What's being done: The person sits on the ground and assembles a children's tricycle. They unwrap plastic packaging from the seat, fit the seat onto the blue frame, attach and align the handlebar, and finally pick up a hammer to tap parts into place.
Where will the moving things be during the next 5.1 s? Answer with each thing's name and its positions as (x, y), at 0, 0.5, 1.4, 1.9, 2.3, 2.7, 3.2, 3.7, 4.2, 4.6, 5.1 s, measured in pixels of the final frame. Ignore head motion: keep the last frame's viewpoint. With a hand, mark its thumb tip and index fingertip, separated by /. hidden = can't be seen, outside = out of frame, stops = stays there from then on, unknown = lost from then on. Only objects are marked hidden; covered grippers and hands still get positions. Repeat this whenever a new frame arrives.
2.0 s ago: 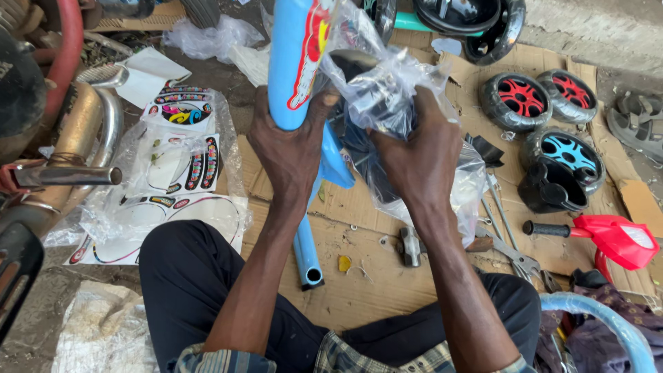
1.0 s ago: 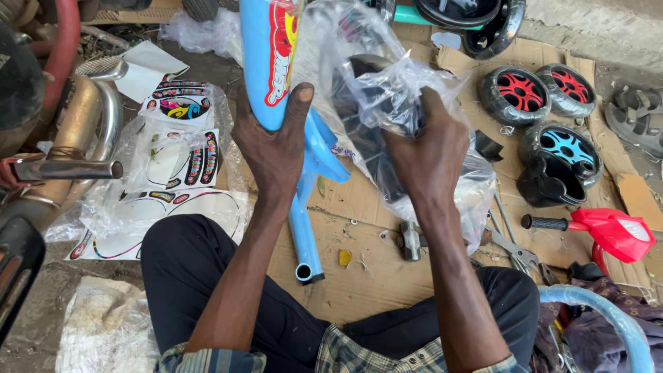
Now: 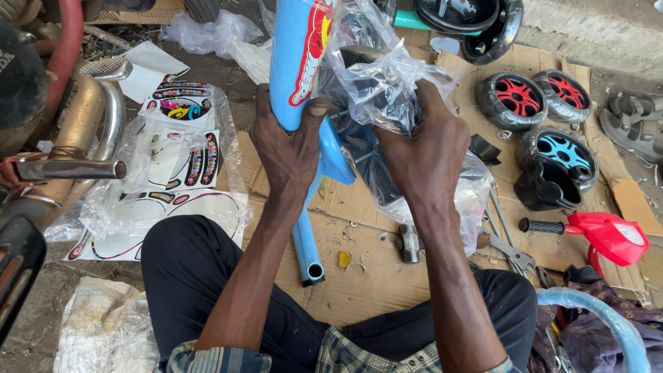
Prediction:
blue tricycle frame: (288, 112) (310, 113) (322, 108) (332, 109) (314, 106) (320, 105) (352, 107) (342, 108) (295, 106) (315, 105) (334, 105)
black seat in clear plastic wrap: (392, 124) (412, 126) (408, 129) (421, 135) (403, 130) (412, 135) (421, 132) (423, 130) (393, 117) (407, 124) (415, 137)
left hand: (326, 100)/(296, 106) (340, 97)/(312, 101) (355, 96)/(322, 98) (366, 96)/(332, 99) (338, 101)/(319, 101) (333, 99)/(328, 106) (369, 101)/(354, 105) (365, 102)/(350, 102) (305, 108)/(309, 104) (324, 106)/(325, 105) (345, 110)/(341, 104)
right hand: (376, 122)/(403, 90) (377, 105)/(402, 94) (385, 106)/(409, 88) (388, 112)/(412, 94) (370, 113)/(394, 86) (357, 125)/(389, 99) (388, 131)/(423, 131) (370, 129)/(421, 98) (405, 105)/(376, 104) (409, 104)/(372, 104) (393, 112)/(375, 108)

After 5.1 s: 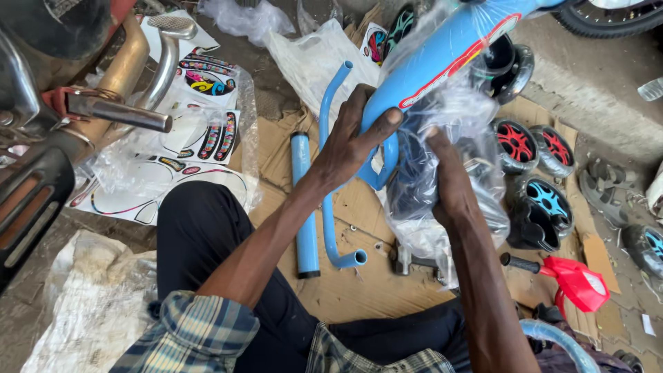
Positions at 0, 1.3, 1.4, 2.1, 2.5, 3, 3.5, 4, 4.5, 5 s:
blue tricycle frame: (381, 110) (393, 126) (389, 133) (391, 128) (393, 118) (386, 123) (391, 121) (376, 148) (375, 157) (373, 169)
black seat in clear plastic wrap: (443, 155) (377, 80) (369, 83) (375, 76) (376, 72) (380, 85) (380, 86) (353, 145) stops
left hand: (395, 116)/(385, 111) (387, 168)/(331, 130) (385, 174)/(339, 131) (384, 170)/(345, 132) (369, 151)/(330, 115) (352, 129)/(366, 84) (358, 121)/(344, 89) (348, 161)/(374, 135) (340, 163)/(337, 148) (336, 175)/(355, 151)
right hand: (432, 129)/(408, 122) (414, 114)/(415, 88) (416, 111)/(415, 88) (402, 146)/(402, 114) (382, 141)/(396, 101) (383, 146)/(397, 101) (389, 140)/(397, 98) (369, 163)/(375, 129) (380, 201)/(423, 128) (386, 197)/(386, 170)

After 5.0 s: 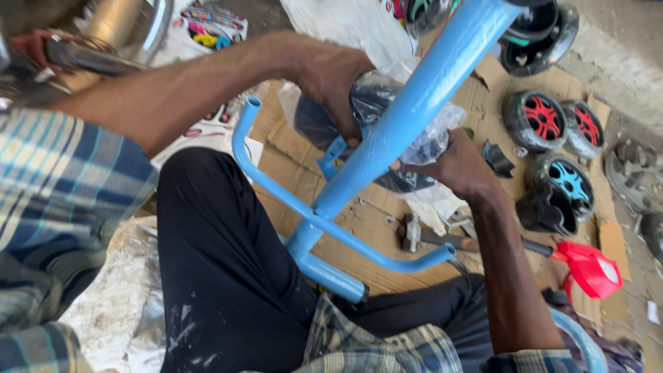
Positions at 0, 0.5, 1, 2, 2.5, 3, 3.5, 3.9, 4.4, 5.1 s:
blue tricycle frame: (388, 140) (395, 141) (397, 140) (393, 146) (382, 145) (385, 149) (368, 137) (363, 99) (414, 79) (417, 83)
black seat in clear plastic wrap: (371, 116) (379, 120) (377, 118) (378, 128) (389, 128) (417, 134) (432, 129) (410, 82) (342, 25) (335, 43)
left hand: (347, 145)/(369, 119) (353, 144)/(363, 121) (353, 146)/(363, 111) (351, 150)/(360, 122) (356, 172)/(376, 112) (406, 156)/(385, 131) (391, 149)/(369, 130) (393, 97)/(365, 81) (437, 39)/(414, 28) (467, 50)/(403, 43)
right hand: (400, 172)/(402, 141) (397, 176)/(405, 155) (395, 171)/(404, 142) (395, 179)/(404, 154) (389, 187)/(405, 149) (395, 192)/(408, 148) (463, 170)/(464, 167) (446, 167)/(447, 165) (442, 170)/(446, 165) (400, 127)/(402, 119)

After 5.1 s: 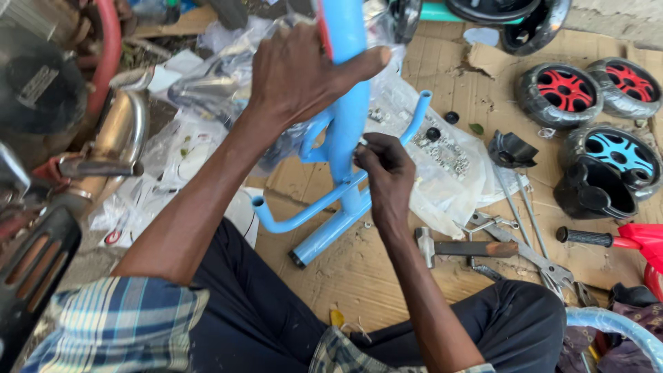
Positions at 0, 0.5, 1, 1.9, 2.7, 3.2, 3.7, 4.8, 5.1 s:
blue tricycle frame: (348, 109) (343, 106) (379, 124) (353, 116) (358, 126) (362, 125) (361, 126) (344, 127) (337, 123)
black seat in clear plastic wrap: (259, 98) (287, 102) (340, 103) (329, 111) (330, 113) (333, 115) (333, 116) (318, 118) (319, 115)
small silver bolt: (363, 142) (354, 126) hidden hidden (379, 147) hidden hidden hidden hidden
left hand: (379, 67)/(327, 77) (354, 57)/(331, 74) (401, 95)/(369, 104) (355, 98)/(355, 97) (357, 106)/(362, 105) (363, 103)/(365, 107) (367, 102)/(367, 111) (333, 99)/(335, 106) (333, 104)/(332, 111)
right hand: (364, 148)/(366, 140) (356, 135)/(354, 124) (381, 149)/(377, 142) (394, 149)/(385, 149) (384, 147)/(379, 143) (384, 147)/(378, 141) (387, 140)/(370, 156) (508, 159)/(498, 161) (455, 159)/(453, 155)

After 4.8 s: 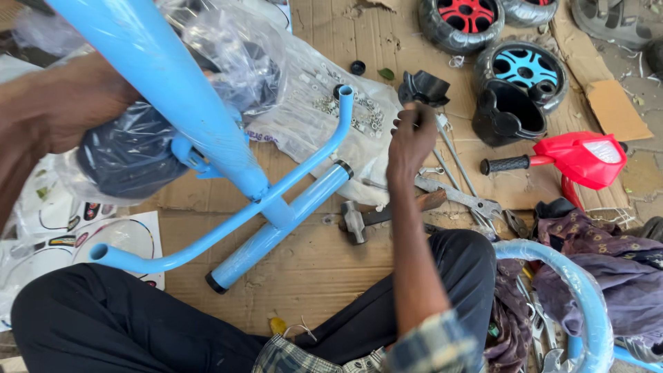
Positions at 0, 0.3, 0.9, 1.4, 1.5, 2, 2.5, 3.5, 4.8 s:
blue tricycle frame: (202, 116) (190, 114) (234, 96) (239, 95) (240, 90) (253, 95) (259, 107) (257, 99) (238, 107)
black seat in clear plastic wrap: (161, 114) (160, 111) (151, 107) (151, 104) (153, 99) (154, 100) (144, 106) (141, 106) (163, 89)
left hand: (169, 86)/(182, 92) (171, 92)/(181, 99) (207, 61)/(217, 76) (202, 57)/(190, 76) (204, 61)/(192, 76) (212, 62)/(213, 70) (209, 72)/(214, 69) (208, 72)/(209, 74) (173, 99)/(148, 76)
right hand: (408, 104)/(401, 108) (363, 113)/(361, 109) (355, 119)/(360, 113) (382, 127)/(392, 125) (373, 133)/(384, 126) (206, 177)/(216, 159) (206, 166)/(215, 152) (194, 179)/(213, 167) (201, 156)/(238, 128)

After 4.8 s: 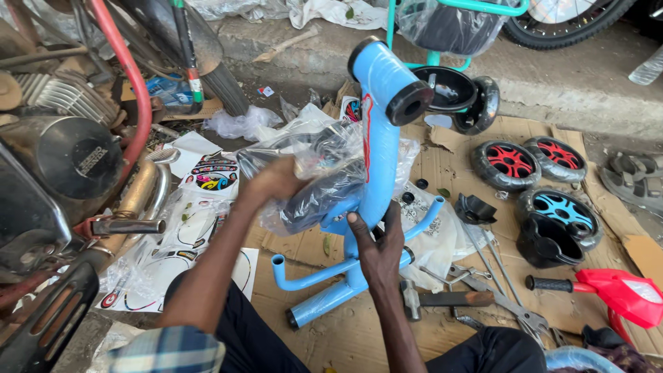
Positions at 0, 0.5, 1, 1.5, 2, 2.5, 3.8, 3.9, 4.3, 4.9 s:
blue tricycle frame: (377, 192) (383, 188) (384, 191) (383, 185) (380, 185) (378, 189) (376, 188) (378, 191) (380, 179) (328, 180)
black seat in clear plastic wrap: (311, 174) (319, 170) (303, 175) (307, 179) (309, 180) (312, 179) (311, 171) (309, 171) (314, 181) (388, 138)
left hand: (319, 181)/(303, 165) (375, 146)/(376, 123) (371, 172)/(374, 138) (365, 201)/(366, 142) (346, 212)/(350, 186) (340, 232)/(349, 203) (377, 212)/(355, 183) (375, 205)/(350, 181) (408, 142)/(368, 131) (304, 120)/(308, 122)
right hand: (350, 214)/(369, 204) (395, 209)/(408, 188) (391, 163)/(381, 158) (378, 179)/(372, 154) (389, 181)/(383, 173) (396, 206)/(373, 190) (392, 197)/(387, 160) (395, 202)/(388, 161) (408, 238)/(411, 202) (485, 298)/(472, 278)

